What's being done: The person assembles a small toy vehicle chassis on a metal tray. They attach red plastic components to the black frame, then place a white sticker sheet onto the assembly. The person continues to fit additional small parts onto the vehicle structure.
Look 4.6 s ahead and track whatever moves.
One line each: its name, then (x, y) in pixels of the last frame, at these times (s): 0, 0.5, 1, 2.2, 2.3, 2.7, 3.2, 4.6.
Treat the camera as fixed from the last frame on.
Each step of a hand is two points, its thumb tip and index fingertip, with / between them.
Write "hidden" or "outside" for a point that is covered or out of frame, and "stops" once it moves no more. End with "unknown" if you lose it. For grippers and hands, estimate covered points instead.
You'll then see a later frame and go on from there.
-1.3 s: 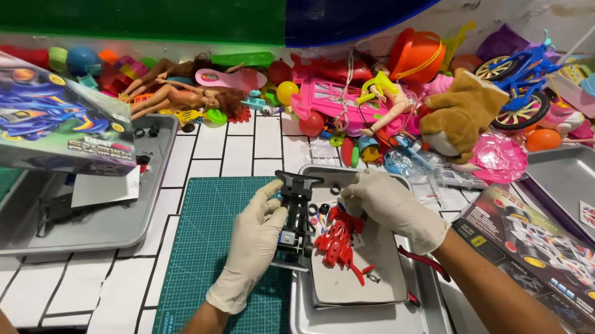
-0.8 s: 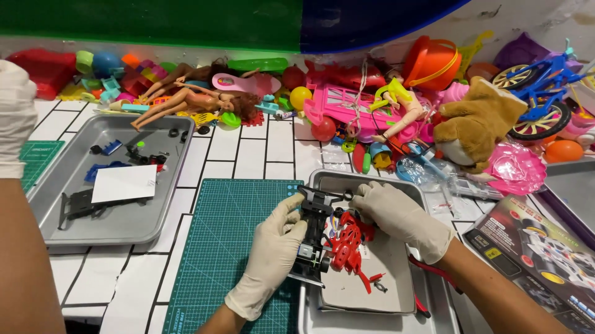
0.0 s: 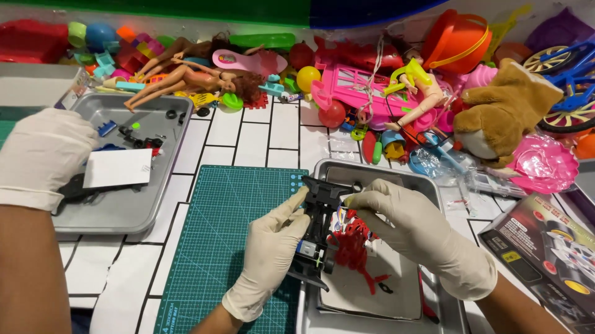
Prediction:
left hand: (307, 217)/(304, 189) (311, 219)/(312, 192) (310, 219)/(309, 190) (313, 225)/(308, 194) (314, 229)/(312, 196) (312, 226)/(306, 195) (313, 230)/(310, 198) (316, 233)/(312, 200)
right hand: (363, 208)/(351, 203) (360, 210)/(349, 199) (364, 212)/(353, 198) (357, 211)/(352, 206) (356, 212)/(353, 206) (358, 210)/(356, 203) (358, 210)/(357, 210) (356, 218)/(355, 211)

